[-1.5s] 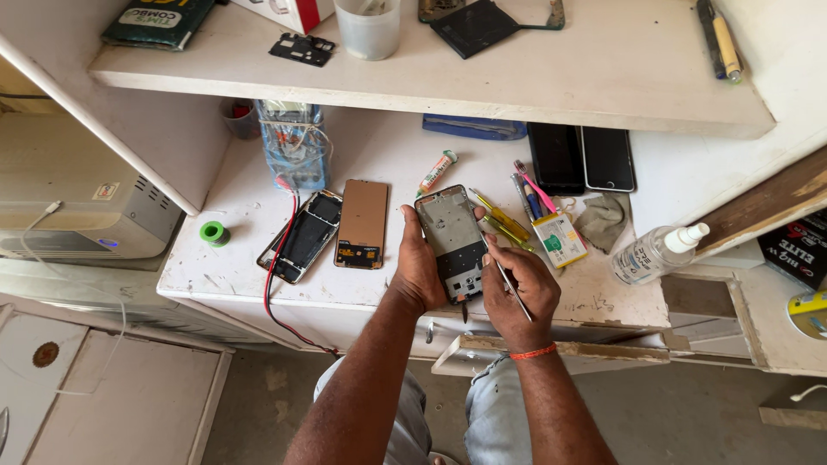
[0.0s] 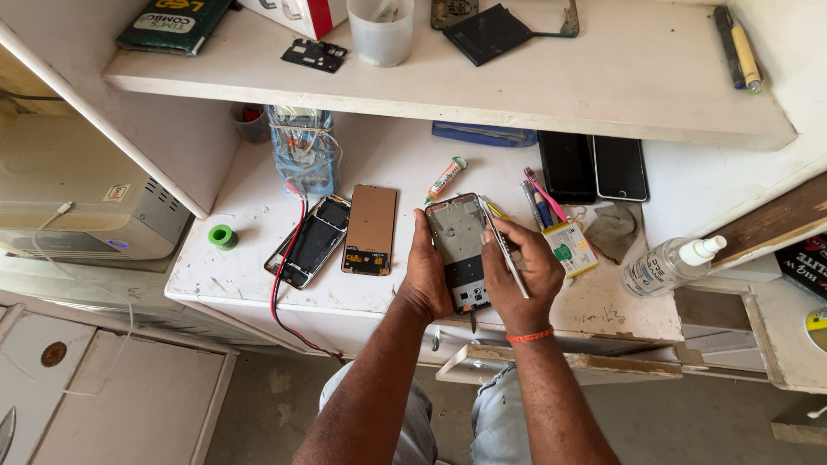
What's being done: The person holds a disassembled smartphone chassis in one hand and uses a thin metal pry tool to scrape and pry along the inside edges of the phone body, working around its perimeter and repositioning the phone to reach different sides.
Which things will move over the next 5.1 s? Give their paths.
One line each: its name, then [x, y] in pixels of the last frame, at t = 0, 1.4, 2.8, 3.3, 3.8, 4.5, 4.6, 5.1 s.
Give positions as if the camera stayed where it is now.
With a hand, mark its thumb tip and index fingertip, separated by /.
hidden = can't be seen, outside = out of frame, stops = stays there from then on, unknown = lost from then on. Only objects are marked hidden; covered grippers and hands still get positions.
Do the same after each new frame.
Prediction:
thin metal pry tool: [505, 251] [525, 235] [511, 239] [485, 245] [484, 244] [499, 241] [501, 242] [506, 243]
left hand: [413, 211]/[478, 220] [420, 209]/[484, 222] [427, 206]/[484, 222] stops
right hand: [489, 235]/[497, 219] [504, 227]/[507, 212] [486, 231]/[489, 215] [463, 238]/[465, 222] [461, 236]/[462, 220] [474, 231]/[477, 217] [476, 231]/[479, 216] [483, 230]/[486, 216]

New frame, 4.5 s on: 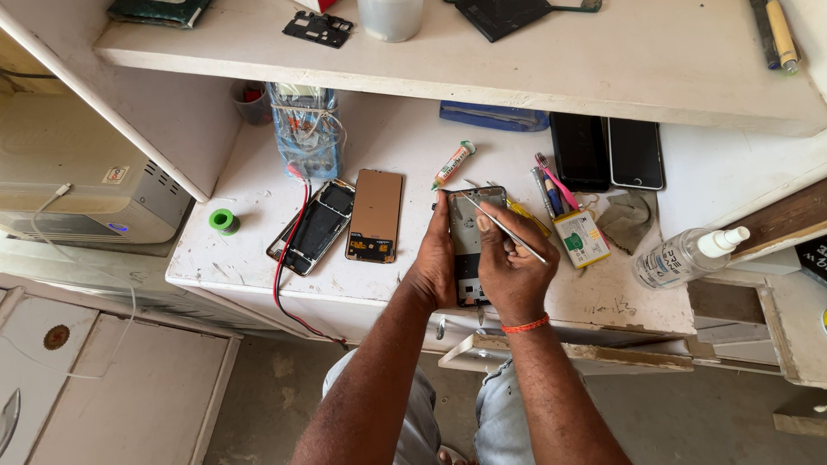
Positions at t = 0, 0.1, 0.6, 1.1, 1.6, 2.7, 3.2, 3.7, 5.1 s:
gray and black smartphone chassis: [476, 247] [476, 247] [475, 245] [474, 245] [477, 245] [475, 238] [465, 232] [466, 231] [424, 225]
thin metal pry tool: [507, 230] [508, 230] [514, 232] [492, 243] [477, 250] [489, 279] [513, 299] [530, 296] [548, 255]
left hand: [436, 192]/[489, 209] [436, 191]/[489, 208] [433, 192]/[493, 210] [432, 191]/[495, 208] [431, 192]/[501, 213] [420, 188]/[497, 199] [402, 194]/[487, 195] [406, 190]/[491, 196] [378, 189]/[451, 192]
right hand: [481, 219]/[484, 205] [483, 220]/[487, 204] [490, 218]/[494, 204] [472, 225]/[475, 214] [461, 229]/[465, 217] [468, 268]/[465, 255] [483, 298]/[480, 291] [500, 295]/[502, 299] [511, 255]/[512, 256]

